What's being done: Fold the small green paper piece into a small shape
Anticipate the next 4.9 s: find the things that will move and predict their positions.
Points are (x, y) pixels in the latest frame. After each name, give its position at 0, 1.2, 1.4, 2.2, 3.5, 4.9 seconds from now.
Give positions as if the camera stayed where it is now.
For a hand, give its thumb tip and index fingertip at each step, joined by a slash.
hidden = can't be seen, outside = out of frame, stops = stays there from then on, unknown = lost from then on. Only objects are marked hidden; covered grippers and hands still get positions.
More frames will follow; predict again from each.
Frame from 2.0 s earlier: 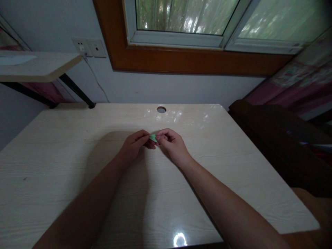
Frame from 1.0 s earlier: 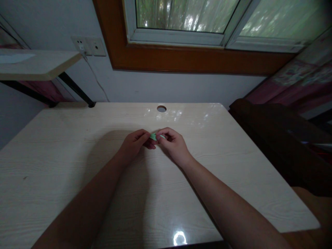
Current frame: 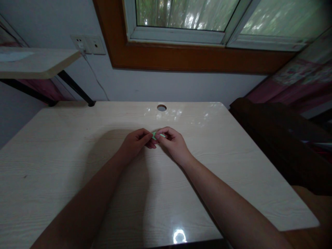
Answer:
left hand: (154, 134)/(153, 139) (152, 134)/(153, 140) (154, 137)/(153, 142) (154, 136)/(153, 141) (155, 136)/(154, 141) (156, 141)/(156, 146)

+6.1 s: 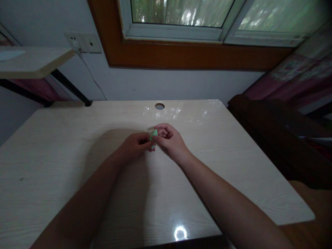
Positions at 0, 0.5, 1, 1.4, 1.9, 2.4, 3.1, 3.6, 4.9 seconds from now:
right hand: (153, 137)/(155, 129) (154, 135)/(157, 129) (154, 135)/(155, 127) (154, 137)/(157, 128) (157, 130)/(159, 125) (154, 135)/(157, 127) (159, 130)/(160, 124) (154, 135)/(157, 124) (156, 133)/(159, 122)

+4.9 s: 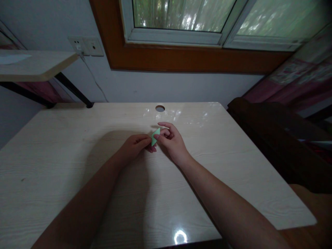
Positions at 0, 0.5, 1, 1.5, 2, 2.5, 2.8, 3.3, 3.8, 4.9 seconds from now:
right hand: (156, 135)/(159, 125) (156, 135)/(160, 124) (153, 138)/(157, 125) (156, 135)/(161, 127) (158, 134)/(163, 124) (155, 135)/(161, 124) (158, 134)/(164, 122) (160, 132)/(168, 121) (166, 127)/(172, 120) (155, 136)/(158, 127)

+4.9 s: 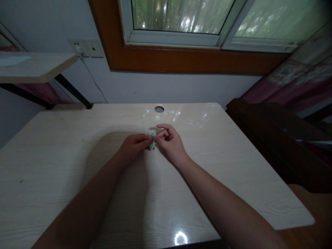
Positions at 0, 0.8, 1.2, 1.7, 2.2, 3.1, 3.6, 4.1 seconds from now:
small green folded paper: (153, 140) (154, 137) (152, 134) (157, 134) (153, 129) (152, 132) stops
left hand: (153, 142)/(152, 147) (155, 144)/(153, 149) (154, 142)/(152, 147) (151, 138)/(149, 139) (146, 133)/(145, 132) (149, 137)/(148, 142) (148, 139)/(149, 145) (148, 140)/(148, 146)
right hand: (154, 137)/(157, 127) (156, 134)/(160, 126) (154, 136)/(157, 127) (155, 136)/(158, 126) (156, 135)/(158, 125) (153, 139)/(151, 136) (153, 139)/(149, 139) (154, 139)/(149, 141)

